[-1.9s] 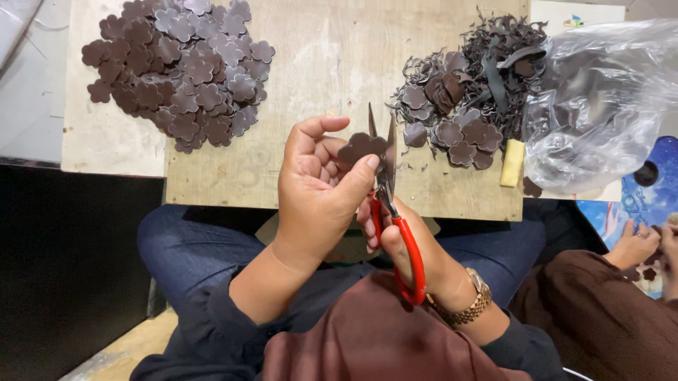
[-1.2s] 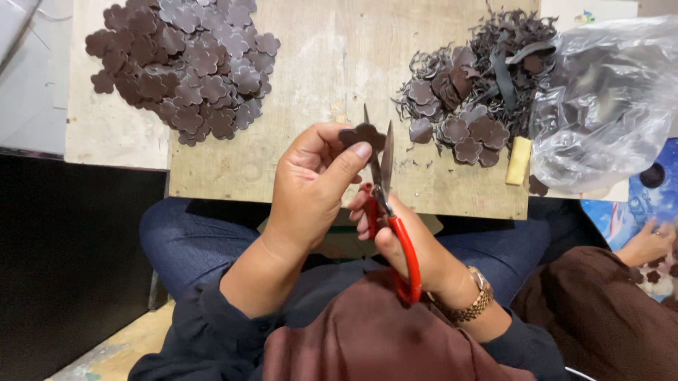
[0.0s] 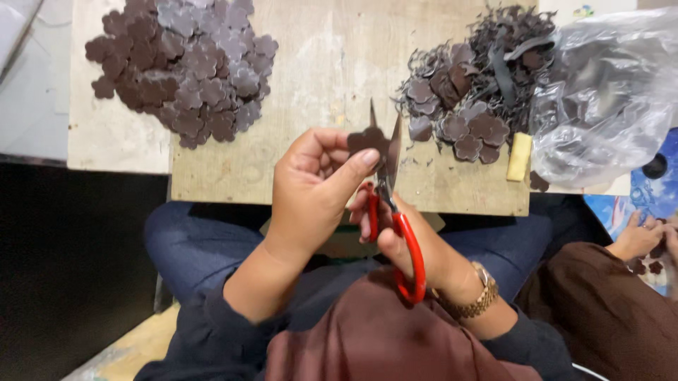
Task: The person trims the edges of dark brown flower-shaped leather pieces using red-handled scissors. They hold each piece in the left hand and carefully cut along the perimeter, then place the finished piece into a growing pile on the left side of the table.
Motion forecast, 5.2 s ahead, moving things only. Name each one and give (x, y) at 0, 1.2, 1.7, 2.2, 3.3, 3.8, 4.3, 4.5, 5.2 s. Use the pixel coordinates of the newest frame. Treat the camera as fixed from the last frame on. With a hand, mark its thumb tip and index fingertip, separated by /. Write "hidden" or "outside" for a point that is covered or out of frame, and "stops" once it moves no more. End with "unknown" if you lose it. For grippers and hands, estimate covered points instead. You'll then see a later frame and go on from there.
red-handled scissors: (386, 195) (384, 192) (385, 191) (382, 193) (382, 191) (374, 192) (372, 196) stops
dark brown leather flower piece: (368, 144) (364, 143) (364, 143) (363, 157) (368, 160) (356, 162) (340, 161) (345, 165) (344, 166)
left hand: (368, 157)/(360, 148) (365, 155)/(355, 151) (367, 156)/(356, 151) (364, 166)/(358, 167) (369, 168)/(359, 176) (352, 165)/(350, 171) (341, 162)/(341, 165) stops
right hand: (387, 239)/(353, 207) (390, 233)/(369, 221) (389, 221)/(369, 219) (396, 226)/(358, 222) (390, 206)/(368, 220) (382, 214)/(367, 226) (376, 219)/(368, 231) (377, 222)/(359, 229) (375, 218)/(362, 229)

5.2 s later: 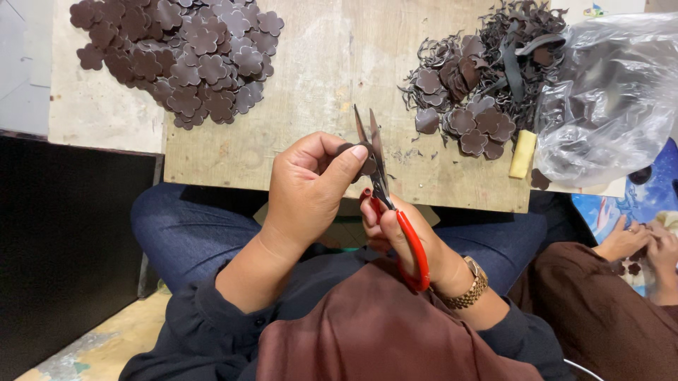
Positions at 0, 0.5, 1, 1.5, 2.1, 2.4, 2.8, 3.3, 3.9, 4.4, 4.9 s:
red-handled scissors: (380, 192) (379, 192) (384, 188) (390, 186) (389, 187) (384, 188) (379, 188) (361, 185) (366, 187) (373, 185) (375, 188)
dark brown leather flower piece: (357, 158) (342, 155) (350, 146) (356, 141) (357, 145) (348, 141) (342, 141) (329, 141) (332, 140) (346, 141) (352, 148)
left hand: (358, 153)/(358, 159) (352, 151)/(355, 156) (355, 148)/(354, 146) (365, 147)/(361, 148) (366, 153)/(361, 153) (358, 153)/(354, 142) (352, 150)/(350, 139) (340, 153)/(330, 133) (340, 152)/(334, 138) (351, 153)/(341, 141) (356, 158)/(346, 151)
right hand: (390, 214)/(371, 224) (389, 217)/(377, 230) (391, 215)/(380, 228) (399, 213)/(383, 227) (399, 214)/(383, 225) (391, 217)/(381, 224) (385, 217)/(379, 225) (370, 217)/(360, 222) (376, 215)/(367, 224) (385, 221)/(364, 218) (386, 225)/(360, 218)

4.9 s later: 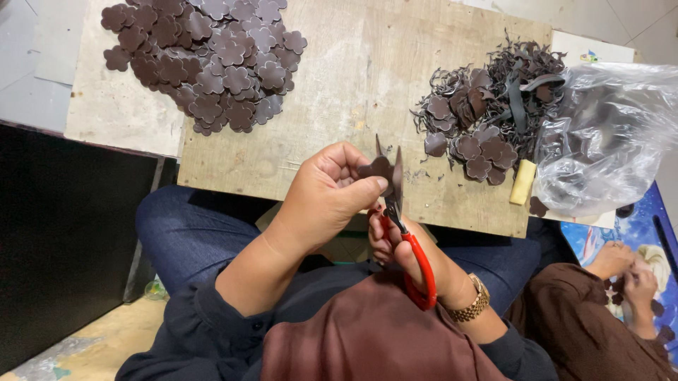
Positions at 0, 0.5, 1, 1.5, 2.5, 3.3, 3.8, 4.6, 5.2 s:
red-handled scissors: (394, 211) (397, 215) (399, 210) (411, 197) (389, 212) (389, 211) (389, 210) (393, 212) (430, 250)
dark brown leather flower piece: (376, 173) (383, 180) (389, 182) (369, 166) (365, 169) (362, 172) (365, 167) (369, 166) (408, 200)
left hand: (379, 181)/(370, 174) (383, 189)/(378, 188) (391, 188)/(382, 191) (369, 175)/(368, 166) (369, 177)/(367, 174) (370, 180)/(362, 182) (369, 176)/(367, 168) (372, 179)/(359, 163) (407, 218)/(398, 201)
right hand: (407, 247)/(375, 238) (413, 248)/(369, 239) (411, 233)/(379, 233) (413, 216)/(390, 225) (401, 247)/(364, 215) (403, 247)/(384, 246) (405, 240)/(385, 244) (406, 239)/(390, 250) (452, 304)/(390, 242)

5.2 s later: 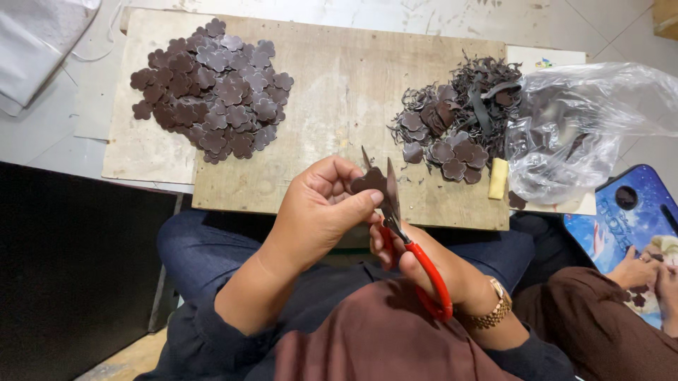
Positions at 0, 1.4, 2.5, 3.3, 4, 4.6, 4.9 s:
red-handled scissors: (394, 224) (376, 231) (380, 231) (377, 217) (406, 189) stops
dark brown leather flower piece: (370, 184) (355, 196) (362, 202) (356, 187) (369, 197) (363, 202) (362, 201)
left hand: (370, 198)/(362, 186) (355, 201)/(352, 198) (360, 208)/(352, 215) (353, 196)/(356, 190) (362, 203)/(373, 198) (373, 206)/(381, 202) (372, 204)/(382, 201)
right hand: (410, 260)/(367, 226) (396, 267)/(348, 245) (392, 258)/(359, 256) (378, 236)/(364, 247) (377, 208)/(373, 207) (377, 216)/(376, 206) (376, 215)/(377, 201)

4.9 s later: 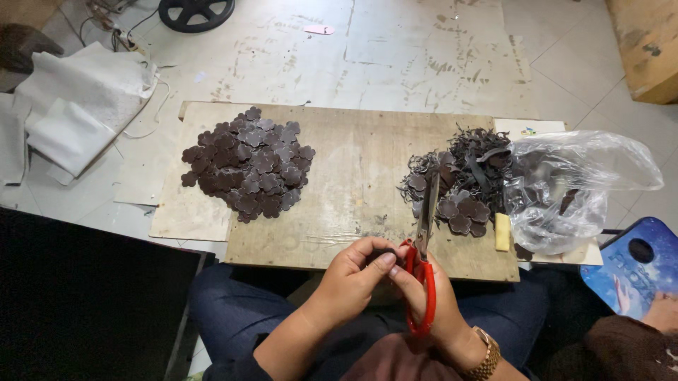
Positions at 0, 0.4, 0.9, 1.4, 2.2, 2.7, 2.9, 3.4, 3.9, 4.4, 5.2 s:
red-handled scissors: (422, 247) (430, 246) (447, 248) (439, 246) (391, 271) (389, 266) (387, 265) (389, 264) stops
dark brown leather flower piece: (381, 255) (383, 256) (388, 254) (379, 240) (362, 229) stops
left hand: (391, 257)/(400, 254) (391, 259)/(397, 251) (388, 258)/(390, 256) (376, 247)/(379, 244) (366, 236)/(362, 238) (370, 232)/(363, 238) (368, 231)/(361, 239) (370, 231)/(363, 237) (369, 231)/(364, 237) (371, 228)/(366, 237) (359, 232)/(361, 230)
right hand: (395, 268)/(395, 256) (399, 266)/(400, 260) (406, 264)/(411, 252) (402, 265)/(404, 258) (380, 299)/(369, 285) (385, 283)/(369, 281) (388, 281)/(367, 280) (393, 275)/(374, 292) (393, 274)/(376, 290) (387, 272)/(370, 283) (395, 277)/(375, 284)

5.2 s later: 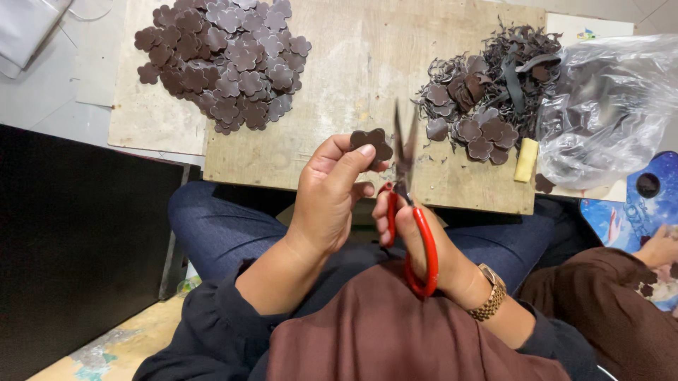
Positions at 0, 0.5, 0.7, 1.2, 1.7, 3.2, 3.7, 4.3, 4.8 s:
red-handled scissors: (402, 190) (394, 197) (388, 201) (388, 199) (385, 199) (386, 198) (387, 196) stops
left hand: (364, 152)/(368, 149) (367, 156)/(364, 148) (364, 156)/(362, 145) (370, 159)/(360, 159) (367, 157)/(357, 146) (372, 164)/(367, 153) stops
right hand: (404, 210)/(376, 214) (399, 222)/(368, 213) (392, 225)/(364, 218) (393, 230)/(360, 218) (394, 222)/(358, 219) (385, 234)/(356, 220) (387, 226)/(360, 207) (393, 240)/(360, 218) (393, 216)/(367, 222)

